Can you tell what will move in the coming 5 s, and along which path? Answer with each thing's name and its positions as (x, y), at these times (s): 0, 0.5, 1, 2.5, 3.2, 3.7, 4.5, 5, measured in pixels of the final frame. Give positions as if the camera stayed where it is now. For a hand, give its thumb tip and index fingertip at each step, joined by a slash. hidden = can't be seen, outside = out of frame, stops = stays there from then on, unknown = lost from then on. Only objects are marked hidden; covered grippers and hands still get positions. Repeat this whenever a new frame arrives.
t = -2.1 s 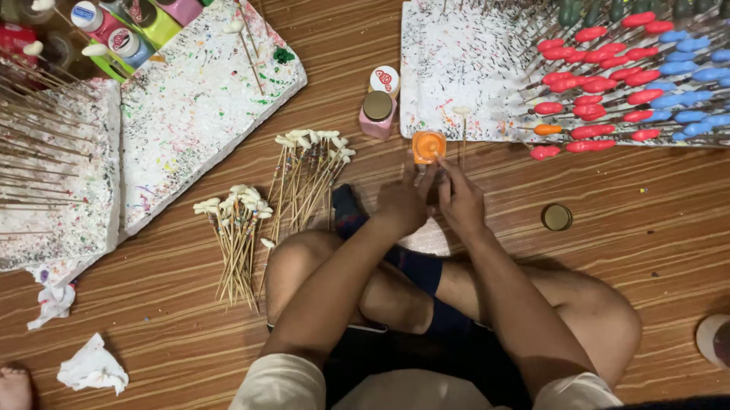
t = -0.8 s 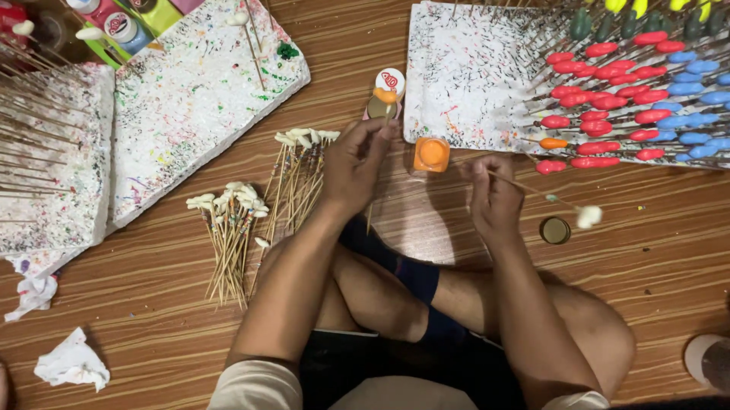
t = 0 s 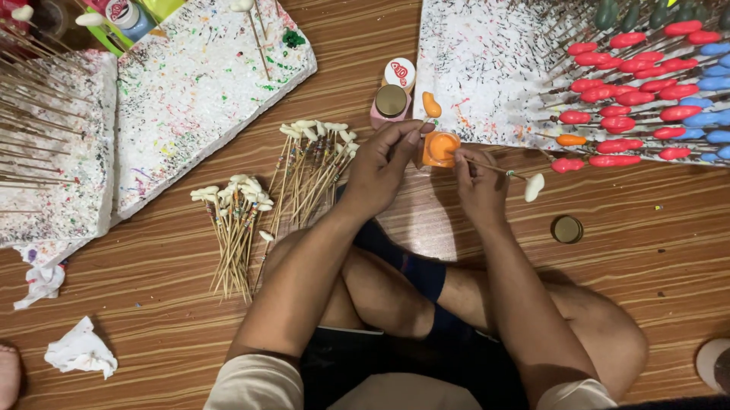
skewer with orange-painted tip: (431, 106) (452, 141) (473, 179) (429, 117) (441, 126) (468, 167) stops
beaded skewer with white tip: (504, 172) (574, 178) (608, 191) (524, 173) (508, 171) (594, 185) (593, 187) (627, 206)
left hand: (420, 138)/(435, 128) (432, 156)/(449, 150) (456, 182)/(475, 182) (419, 140)/(434, 130) (430, 143)/(446, 141) (459, 174)/(479, 175) (458, 176)/(479, 173) (451, 174)/(466, 176)
right hand: (458, 157)/(457, 153) (501, 147)/(495, 146) (545, 180)/(529, 176) (471, 158)/(464, 152) (462, 158)/(457, 152) (545, 171)/(531, 163) (537, 170)/(526, 163) (569, 165)/(543, 155)

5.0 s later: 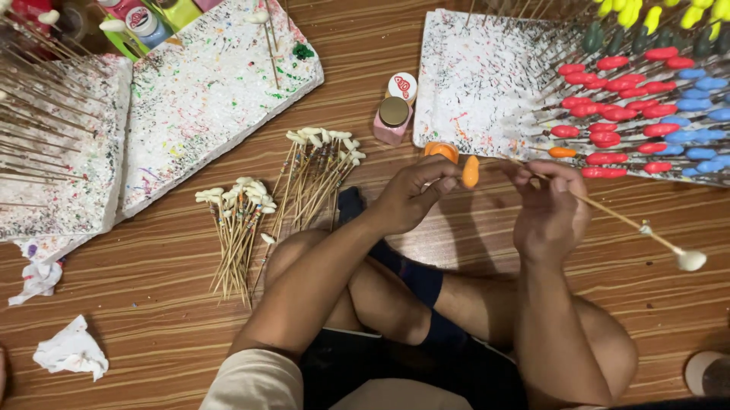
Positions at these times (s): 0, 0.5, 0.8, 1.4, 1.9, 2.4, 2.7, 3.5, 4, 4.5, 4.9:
skewer with orange-painted tip: (470, 172) (429, 117) (430, 113) (426, 100) outside outside outside outside outside outside outside
beaded skewer with white tip: (616, 214) (491, 127) (477, 146) (474, 142) hidden hidden hidden hidden hidden hidden hidden
left hand: (452, 181)/(467, 183) (418, 147)/(431, 133) (417, 149)/(424, 135) (419, 134)/(419, 126) outside outside outside outside outside outside outside
right hand: (562, 175)/(538, 166) (472, 168)/(481, 184) (467, 180)/(476, 188) (473, 158)/(477, 162) (467, 92)/(488, 85) (455, 92)/(491, 63) stops

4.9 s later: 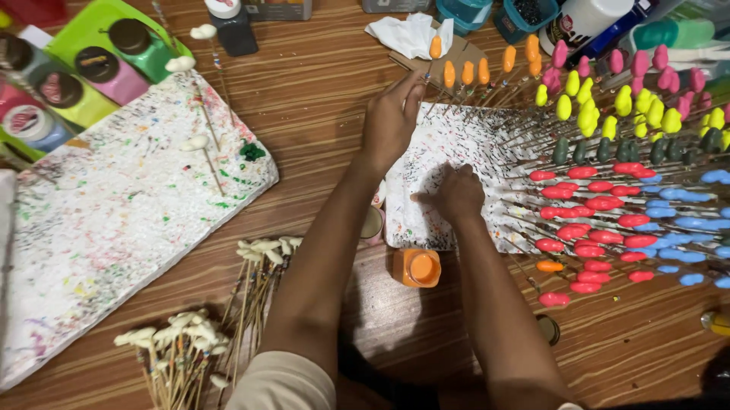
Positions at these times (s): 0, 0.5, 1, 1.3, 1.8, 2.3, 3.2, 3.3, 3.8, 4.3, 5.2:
left hand: (419, 91)/(418, 71) (388, 195)/(393, 178) (337, 288)/(336, 276) (271, 241)/(274, 233) (255, 245)/(254, 238) (255, 249)/(248, 242) (262, 236)/(257, 234) (268, 238)/(262, 237) (271, 238)/(248, 231) (266, 249)/(247, 237) (250, 234)/(244, 231)
right hand: (414, 200)/(450, 172) (431, 214)/(429, 196) (445, 292)/(449, 275) (441, 295)/(441, 281) (440, 291)/(436, 278) (432, 289)/(427, 277) stops

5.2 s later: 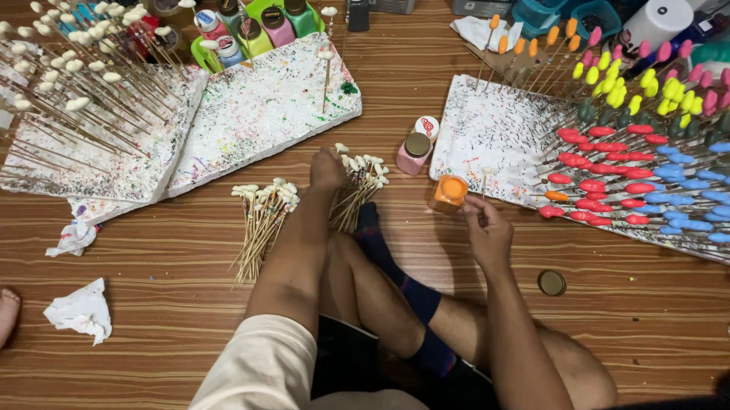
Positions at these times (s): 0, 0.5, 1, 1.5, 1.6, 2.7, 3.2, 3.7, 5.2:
skewer with oblong molded tip: (340, 149) (397, 128) (471, 203) (479, 168) (486, 168) (479, 162) (461, 170) (466, 192) (459, 198)
left hand: (336, 159)/(331, 159) (402, 148)/(393, 149) (466, 204)/(460, 204) (463, 208)/(452, 185) (413, 199)/(410, 189) (346, 187)/(340, 186) (449, 175)/(457, 154) (464, 206)/(462, 194) (458, 227)/(462, 238)
right hand: (469, 209)/(466, 198) (468, 209)/(466, 197) (469, 212)/(471, 201) (472, 210)/(469, 207) (474, 209)/(472, 204) (485, 208)/(482, 200) (476, 211)/(476, 196) (506, 205)/(500, 199) (474, 206)/(467, 204)

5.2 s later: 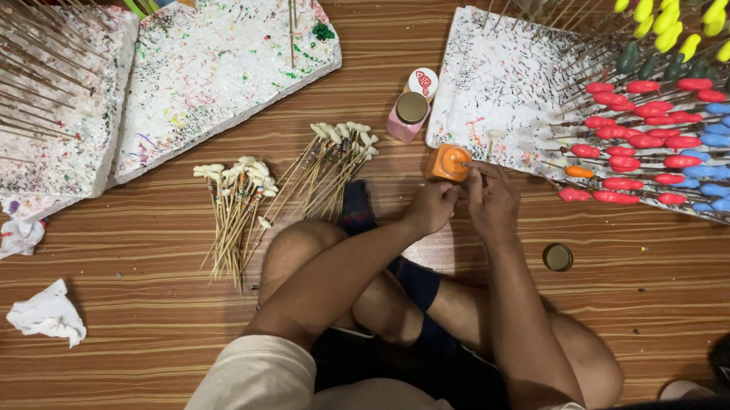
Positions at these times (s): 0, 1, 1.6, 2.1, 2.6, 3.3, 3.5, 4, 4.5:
skewer with oblong molded tip: (459, 162) (460, 162) (458, 158) (455, 157) (457, 162) (458, 162) (473, 158) (469, 159) (458, 161)
left hand: (456, 192)/(460, 203) (461, 167)/(464, 170) (468, 178)/(468, 174) (464, 179)/(464, 175) (446, 176)/(430, 153) (444, 176)/(439, 145) stops
right hand: (477, 172)/(467, 170) (485, 183)/(477, 178) (489, 199)/(495, 189) (469, 188)/(471, 166) (464, 188)/(462, 175) (467, 185)/(463, 173) (474, 186)/(475, 171) (472, 186)/(470, 173) (465, 185)/(463, 174)

